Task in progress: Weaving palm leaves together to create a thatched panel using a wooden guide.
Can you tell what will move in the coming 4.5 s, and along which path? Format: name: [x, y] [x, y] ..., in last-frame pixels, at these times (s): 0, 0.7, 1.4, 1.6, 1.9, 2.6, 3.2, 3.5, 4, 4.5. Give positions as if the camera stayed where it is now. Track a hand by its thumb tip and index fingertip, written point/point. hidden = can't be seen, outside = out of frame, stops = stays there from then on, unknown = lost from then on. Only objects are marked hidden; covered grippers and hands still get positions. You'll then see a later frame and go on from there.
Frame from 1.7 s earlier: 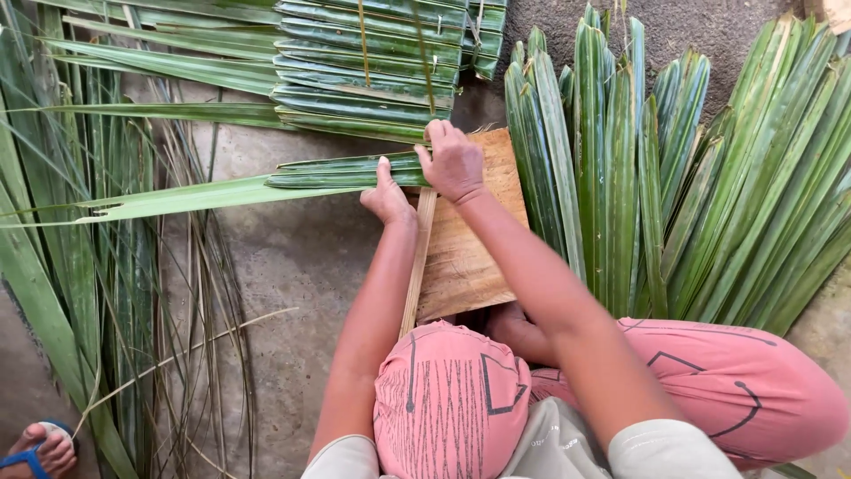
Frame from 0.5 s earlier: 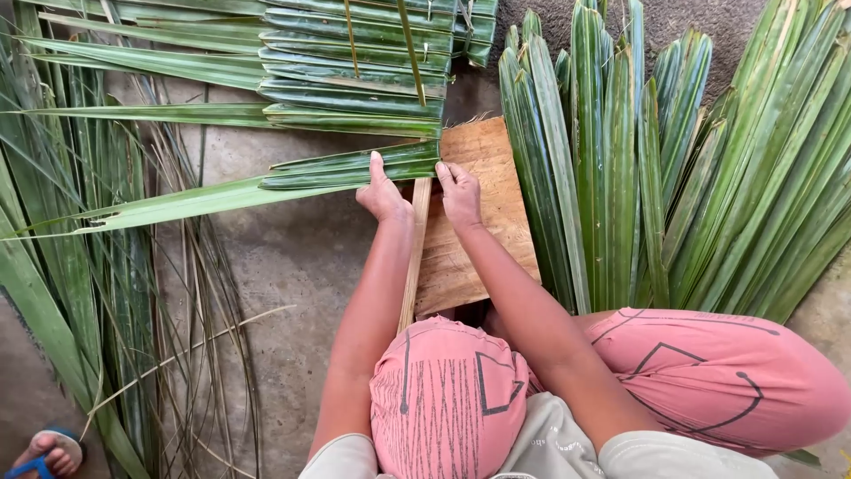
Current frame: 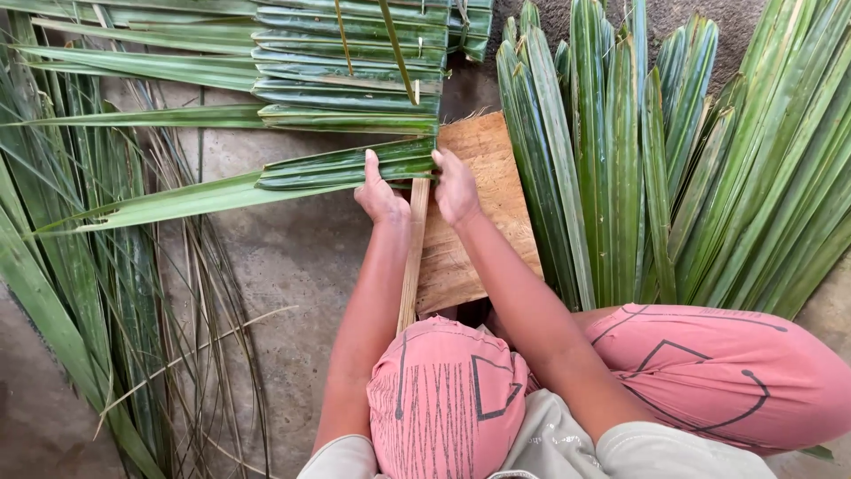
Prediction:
long palm leaf with a pale, notched tail: [282, 182] [282, 182] [286, 180] [281, 176] [279, 159] [277, 183] [279, 179] [283, 178] [279, 182] [283, 171]
right hand: [429, 146]/[425, 133] [427, 141]/[419, 141] [431, 151]/[427, 151] [430, 154]/[424, 154] [431, 153]/[427, 154] [433, 162]/[424, 161] [445, 135]/[435, 128] [439, 144]/[434, 145] [441, 128]/[428, 127] [435, 153]/[433, 152]

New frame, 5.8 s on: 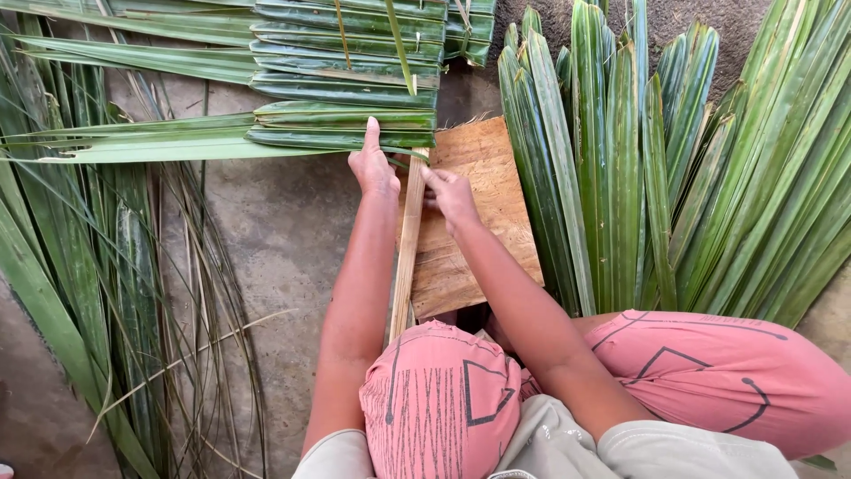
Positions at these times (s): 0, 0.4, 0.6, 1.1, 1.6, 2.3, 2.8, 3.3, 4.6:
long palm leaf with a pale, notched tail: [277, 140] [273, 134] [266, 139] [267, 134] [235, 152] [250, 144] [252, 143] [255, 136] [268, 138]
woven palm thatch panel: [343, 57] [341, 63] [333, 66] [332, 54] [287, 75] [305, 71] [308, 68] [313, 60] [319, 63]
long thin wooden guide slat: [408, 239] [405, 245] [398, 246] [390, 239] [357, 249] [377, 236] [380, 232] [374, 247] [381, 243]
left hand: [368, 116]/[368, 134] [370, 112]/[364, 137] [362, 115]/[360, 137] [373, 107]/[365, 129] [334, 113]/[339, 143] [374, 118]/[373, 139] [369, 113]/[373, 137] [302, 128]/[300, 150] unknown
right hand: [424, 165]/[423, 170] [433, 140]/[435, 137] [422, 112]/[422, 113] [395, 114]/[413, 106] [389, 130]/[393, 133] [380, 123]/[391, 118] [390, 115]/[402, 118] [383, 117]/[398, 114] [392, 115]/[403, 108]

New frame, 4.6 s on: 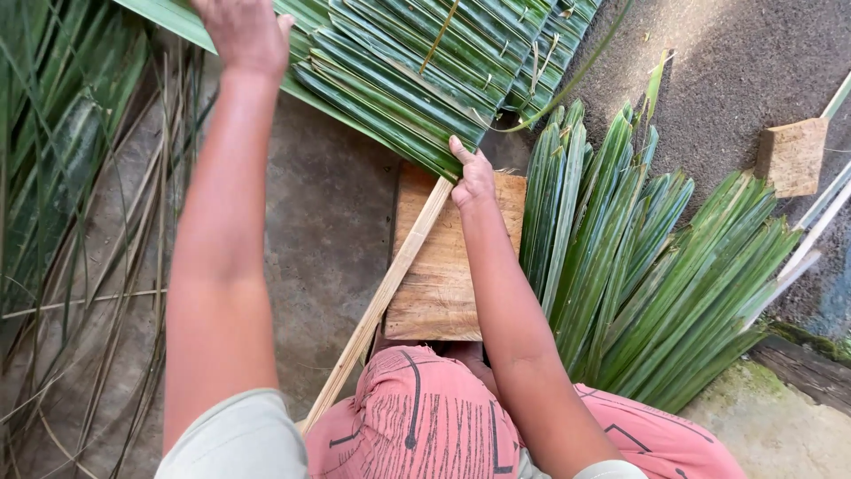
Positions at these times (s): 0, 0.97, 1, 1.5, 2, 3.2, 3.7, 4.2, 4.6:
thin flexible stitching strip: [585, 69] [585, 69] [585, 69] [585, 69] [584, 83] [638, 124] [733, 127] [710, 129] [708, 129]
long thin wooden guide slat: [406, 253] [424, 227] [424, 227] [425, 229] [424, 237] [433, 221] [423, 240] stops
right hand: [452, 138]/[460, 136] [457, 129]/[460, 129] [461, 130]/[461, 133] [462, 137]/[461, 140] [453, 69]/[454, 52] [495, 131]/[493, 133] [494, 121]/[496, 123] [485, 123]/[489, 123] [484, 126]/[488, 125]

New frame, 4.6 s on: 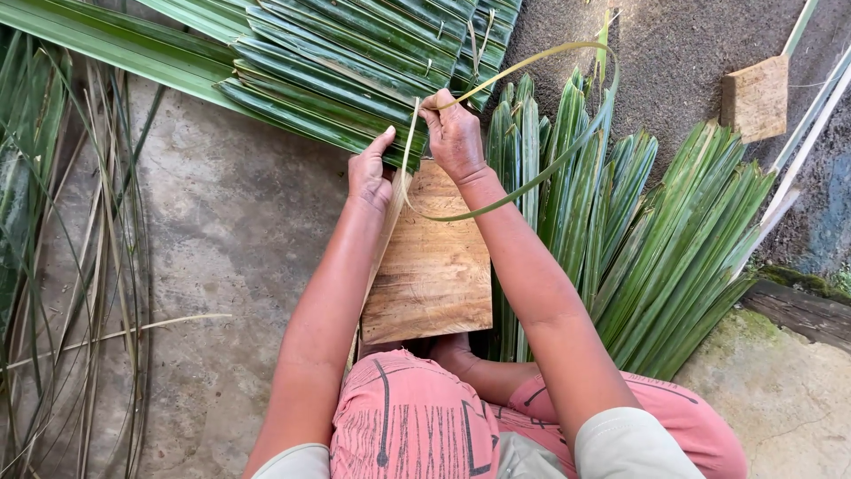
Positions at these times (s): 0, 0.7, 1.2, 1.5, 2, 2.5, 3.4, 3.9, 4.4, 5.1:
thin flexible stitching strip: [614, 73] [549, 132] [423, 231] [459, 35] [443, 50] [420, 50] [351, 48] [366, 57] [354, 56] [393, 76]
left hand: [394, 128]/[384, 137] [393, 131]/[387, 137] [395, 130]/[390, 134] [393, 131]/[393, 134] [406, 119]/[378, 130] [397, 114]/[367, 123] [400, 120]/[374, 126] stops
right hand: [419, 110]/[422, 109] [417, 111]/[421, 110] [410, 114]/[415, 117] [420, 112]/[419, 110] [411, 129]/[416, 116] [405, 138]/[402, 137] [412, 123]/[416, 134] [412, 120]/[415, 131] [411, 120]/[413, 130] [413, 127]/[414, 133]

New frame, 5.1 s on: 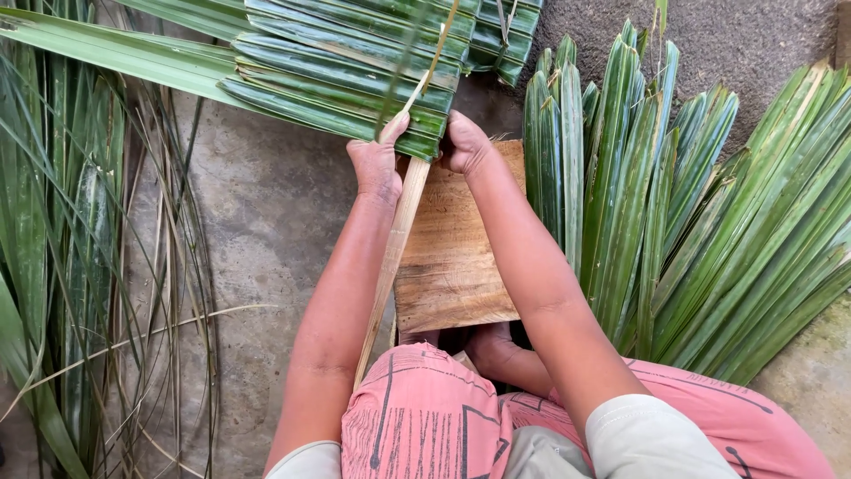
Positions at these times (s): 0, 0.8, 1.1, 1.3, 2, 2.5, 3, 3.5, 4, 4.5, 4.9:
long palm leaf with a pale, notched tail: [253, 96] [256, 110] [244, 106] [242, 106] [246, 108] [243, 102] [244, 100] [247, 99] [259, 102] [277, 96] [288, 96]
thin flexible stitching strip: [406, 53] [337, 124] outside [366, 447] [183, 197] [284, 157] [280, 156] [274, 136] [331, 203] hidden [506, 91]
woven palm thatch panel: [351, 51] [346, 53] [331, 41] [328, 41] [325, 38] [319, 33] [321, 36] [326, 37] [344, 46] [366, 41] [387, 40]
long thin wooden guide slat: [398, 236] [408, 230] [408, 224] [405, 219] [402, 228] [401, 225] [399, 228] [402, 227] [414, 222] [404, 245] [412, 233]
left hand: [409, 110]/[386, 107] [405, 106]/[384, 128] [404, 106]/[393, 129] [399, 108]/[389, 124] [364, 107]/[361, 110] [365, 96]/[363, 111] [366, 97]/[362, 107] [367, 96]/[364, 108] [421, 114]/[404, 136] [425, 106]/[406, 122] [425, 115]/[417, 131]
right hand: [428, 107]/[429, 113] [403, 137]/[404, 142] [367, 207]/[365, 206] [441, 348]/[422, 344] [304, 72]/[296, 67] [340, 73]/[340, 72] [342, 80]/[341, 78] [347, 81]/[341, 72] [409, 148]/[405, 135] [384, 229]/[394, 200] [432, 126]/[426, 152]

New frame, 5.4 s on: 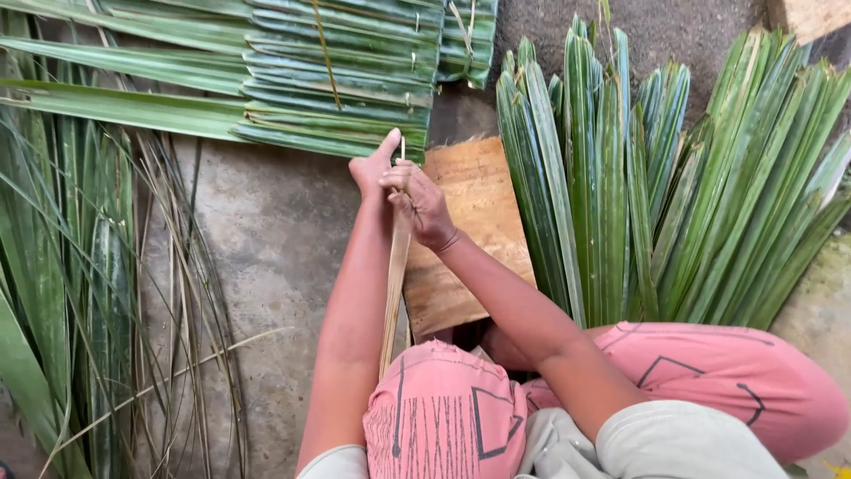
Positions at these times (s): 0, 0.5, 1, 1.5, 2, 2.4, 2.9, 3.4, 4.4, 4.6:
long palm leaf with a pale, notched tail: [261, 134] [255, 140] [267, 142] [277, 127] [278, 128] [257, 135] stops
long dark green palm leaf: hidden hidden hidden hidden hidden hidden [567, 176] [565, 175] [486, 208] [477, 197]
thin flexible stitching strip: [403, 160] [374, 204] [400, 179] [386, 150] [410, 122] [385, 149] stops
woven palm thatch panel: [338, 69] [329, 74] [346, 81] [365, 66] [364, 63] [350, 86] stops
left hand: [396, 134]/[387, 151] [399, 118]/[391, 144] [403, 125]/[392, 143] [387, 143]/[382, 154] [388, 143]/[387, 155] [365, 142]/[360, 154] [346, 212]/[343, 204] [351, 238]/[351, 229] [355, 186]/[354, 180] [337, 168]/[336, 172]
right hand: [389, 193]/[379, 182] [388, 219]/[396, 253] [396, 221]/[402, 262] [426, 167]/[425, 167] [420, 138]/[420, 142] [478, 128]/[471, 129] [539, 170]/[567, 162] [556, 154]/[573, 132] [425, 213]/[425, 197] [424, 198]/[427, 182]

